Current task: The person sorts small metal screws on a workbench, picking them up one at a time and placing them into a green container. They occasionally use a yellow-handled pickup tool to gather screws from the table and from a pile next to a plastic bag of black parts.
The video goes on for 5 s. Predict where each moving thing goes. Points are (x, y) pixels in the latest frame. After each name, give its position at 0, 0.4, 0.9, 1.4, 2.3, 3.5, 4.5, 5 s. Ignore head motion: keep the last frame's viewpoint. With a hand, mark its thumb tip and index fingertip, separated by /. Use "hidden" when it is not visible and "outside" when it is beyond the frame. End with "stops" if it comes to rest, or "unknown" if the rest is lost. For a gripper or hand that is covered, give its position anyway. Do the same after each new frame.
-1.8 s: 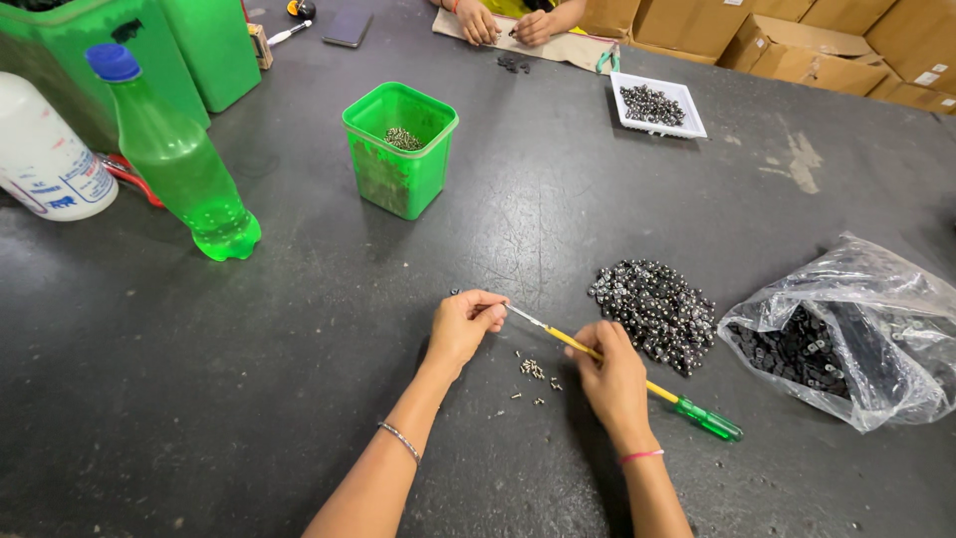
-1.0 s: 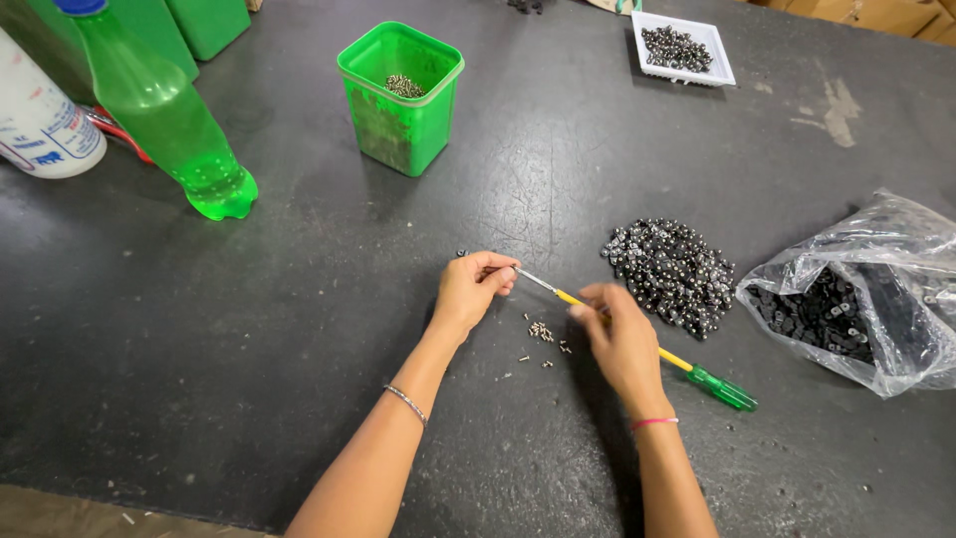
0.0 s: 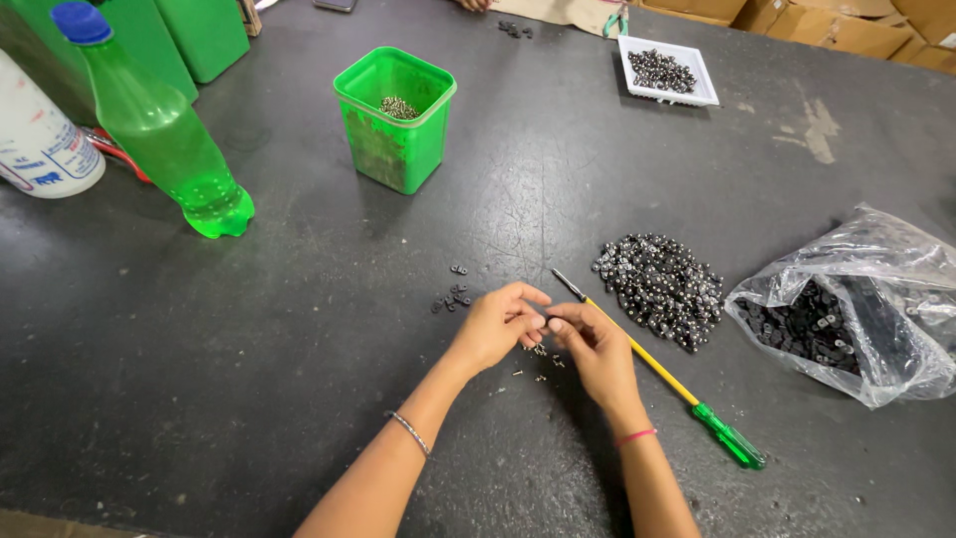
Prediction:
small black plastic part: hidden hidden hidden hidden hidden (452, 271) (512, 287) (500, 285)
left hand: (538, 317)/(546, 302) (509, 292)/(513, 276) (413, 243)/(413, 228) (477, 274)/(483, 263) (504, 299)/(506, 292) (451, 274)/(445, 265) (503, 291)/(506, 280) (494, 289)/(497, 280)
right hand: (554, 324)/(552, 310) (608, 305)/(609, 297) (685, 302)/(688, 288) (614, 296)/(576, 296) (576, 316)/(558, 310) (566, 315)/(561, 305) (525, 325)/(531, 322) (486, 356)/(523, 321)

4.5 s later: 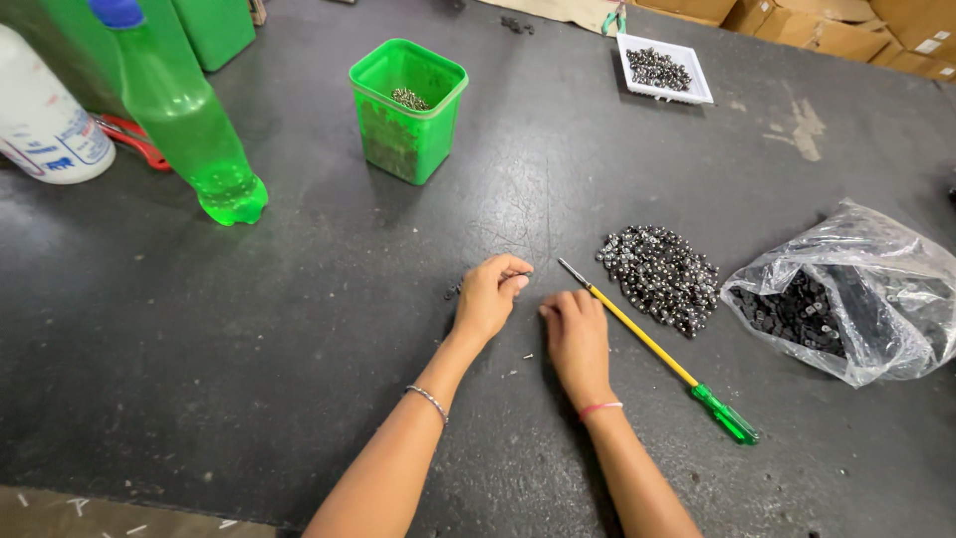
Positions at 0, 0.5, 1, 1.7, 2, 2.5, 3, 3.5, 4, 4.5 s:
small black plastic part: (530, 275) (519, 273) (515, 279) (524, 279) (528, 281) (537, 290) (536, 283) (546, 288) (565, 295) (568, 298)
left hand: (522, 279)/(525, 268) (514, 277)/(516, 268) (512, 283)/(513, 273) (521, 280)/(523, 272) (524, 285)/(530, 276) (533, 292)/(537, 285) (533, 287)/(533, 283) (543, 293)/(541, 290) (557, 300)/(557, 293) (563, 304)/(561, 300)
right hand: (544, 309)/(549, 307) (510, 337)/(543, 305) (529, 304)/(535, 293) (597, 296)/(579, 282) (605, 305)/(600, 293) (599, 334)/(596, 318) (594, 332)/(593, 324) (598, 316)/(599, 313) (586, 300)/(585, 294) (578, 302)/(579, 297)

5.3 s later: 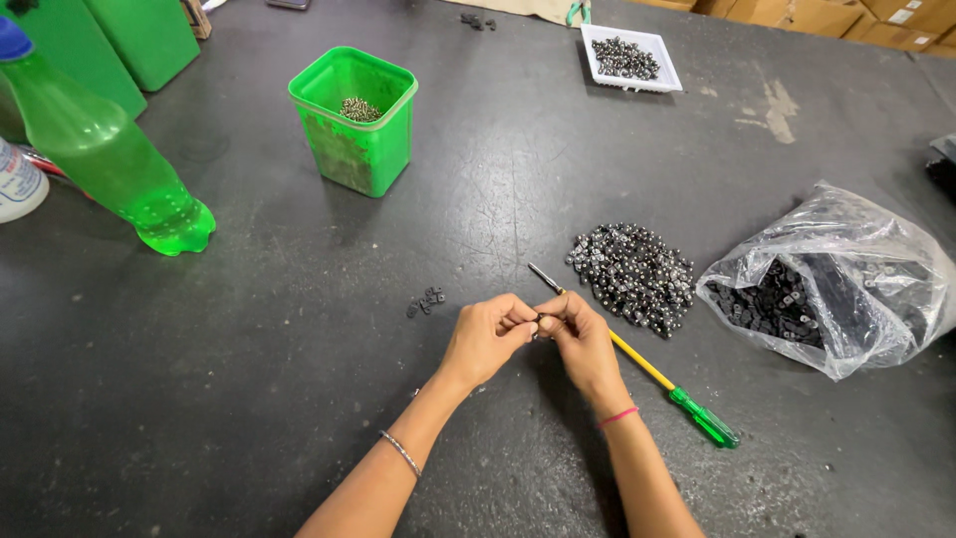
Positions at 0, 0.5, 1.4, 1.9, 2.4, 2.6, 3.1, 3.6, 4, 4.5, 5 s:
small black plastic part: (538, 318) (534, 316) (542, 316) (511, 293) (507, 294) (509, 292) (483, 275) (531, 300) (532, 303) (538, 315) (543, 318)
left hand: (530, 324)/(531, 319) (528, 320)/(527, 314) (543, 323)/(542, 315) (513, 298)/(503, 295) (505, 300)/(500, 291) (509, 297)/(499, 292) (489, 281)/(494, 270) (524, 309)/(521, 300) (526, 312)/(523, 305) (534, 322)/(532, 317) (539, 325)/(537, 320)
right hand: (543, 320)/(540, 316) (540, 319)/(537, 315) (548, 309)/(548, 314) (569, 323)/(565, 311) (558, 330)/(553, 324) (558, 329)/(558, 323) (603, 286)/(598, 285) (541, 308)/(545, 302) (540, 308)/(545, 305) (545, 313)/(542, 310) (546, 314)/(545, 315)

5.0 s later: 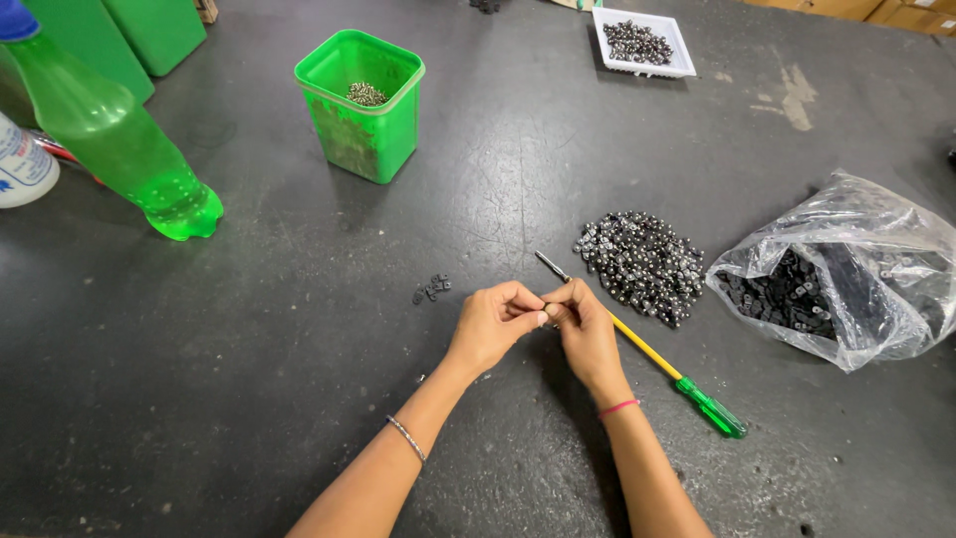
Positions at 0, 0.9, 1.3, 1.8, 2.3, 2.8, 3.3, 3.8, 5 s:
small black plastic part: hidden hidden hidden (442, 279) (469, 263) (515, 294) (529, 299) (536, 305) (517, 288)
left hand: (542, 315)/(539, 310) (398, 242)/(396, 236) (434, 270)/(432, 263) (438, 277)/(432, 273) (466, 267)/(464, 254) (513, 300)/(516, 286) (520, 302)/(520, 295) (528, 308)/(527, 300) (516, 296)/(519, 282)
right hand: (549, 305)/(548, 305) (657, 271)/(653, 262) (610, 278)/(605, 271) (570, 310)/(567, 300) (566, 333)/(563, 315) (556, 324)/(556, 316) (534, 306)/(542, 301) (542, 307)/(546, 298) (549, 310)/(550, 305)

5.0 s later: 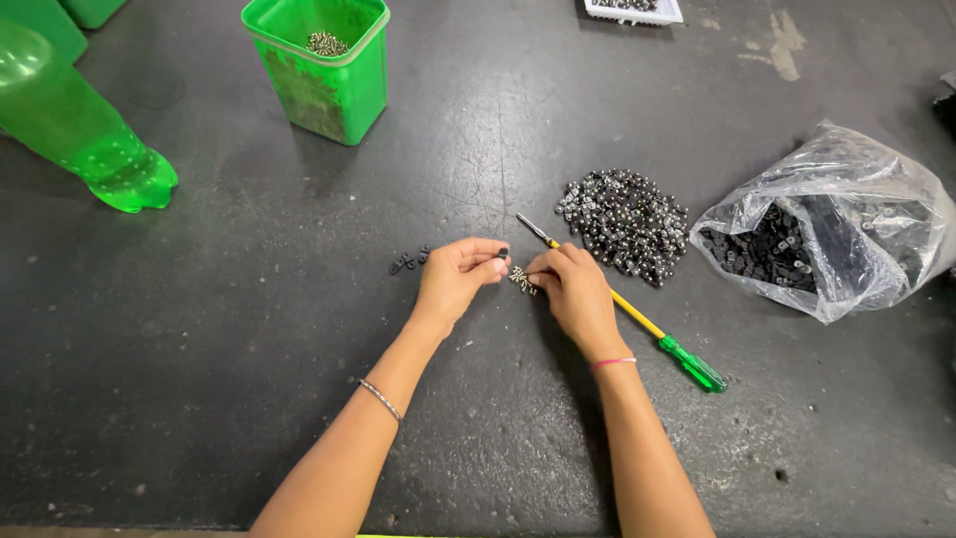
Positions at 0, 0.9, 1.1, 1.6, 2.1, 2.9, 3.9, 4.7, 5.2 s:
small black plastic part: (502, 254) (521, 268) (526, 271) hidden hidden hidden hidden hidden hidden
small black plastic part: hidden hidden hidden hidden hidden (425, 252) (500, 264) (515, 266) (525, 266)
left hand: (501, 262)/(504, 249) (517, 276)/(517, 269) (519, 280)/(517, 274) (441, 223)/(441, 218) (412, 238)/(406, 237) (419, 260)/(409, 252) (499, 268)/(498, 257) (506, 271)/(507, 264) (517, 274)/(517, 265)
right hand: (534, 275)/(535, 270) (528, 270)/(531, 259) (533, 270)/(532, 264) (628, 231)/(639, 217) (577, 242)/(575, 234) (560, 255)/(556, 244) (532, 273)/(533, 268) (522, 270)/(528, 259) (534, 265)/(535, 261)

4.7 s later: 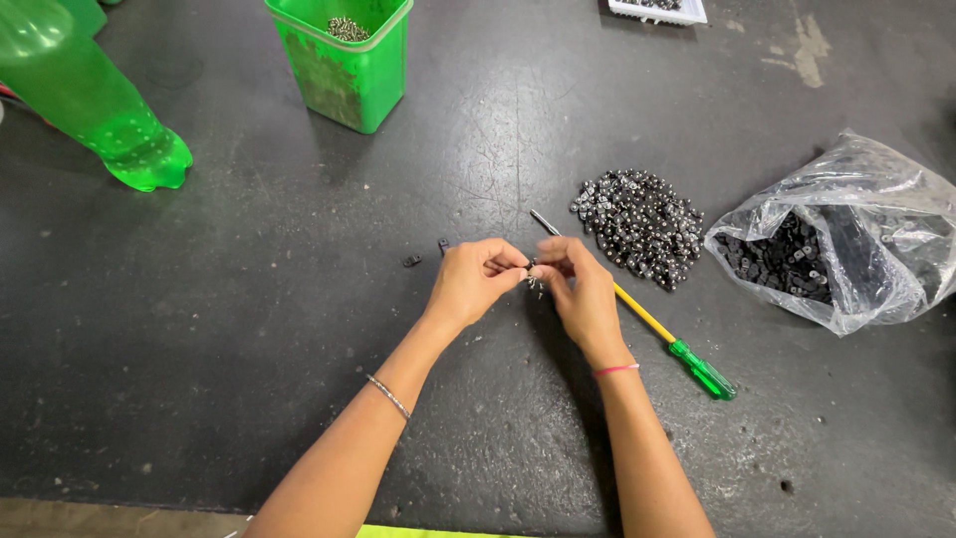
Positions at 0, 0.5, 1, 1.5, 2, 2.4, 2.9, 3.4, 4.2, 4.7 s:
yellow screwdriver with green handle: (632, 303) (632, 303) (632, 303) (632, 303) (632, 303) (632, 303) (632, 303) (632, 303) (630, 306) (614, 291)
small black plastic part: (530, 265) (539, 265) (505, 235) (513, 243) (532, 257) (532, 259) (538, 267) (528, 262) (488, 229) (481, 220)
left hand: (520, 269)/(522, 262) (532, 272)/(532, 263) (494, 233)/(490, 231) (508, 252)/(511, 242) (524, 264)/(523, 260) (526, 270)/(524, 262) (532, 271)/(531, 266) (524, 268)/(518, 263) (484, 232)/(489, 219) (473, 223)/(482, 214)
right hand: (537, 269)/(543, 258) (548, 264)/(549, 260) (548, 291)/(545, 278) (545, 282)/(545, 276) (542, 260)/(545, 253) (541, 263)/(543, 255) (547, 267)/(544, 264) (554, 262)/(556, 250) (569, 262)/(577, 259) (543, 261)/(548, 249)

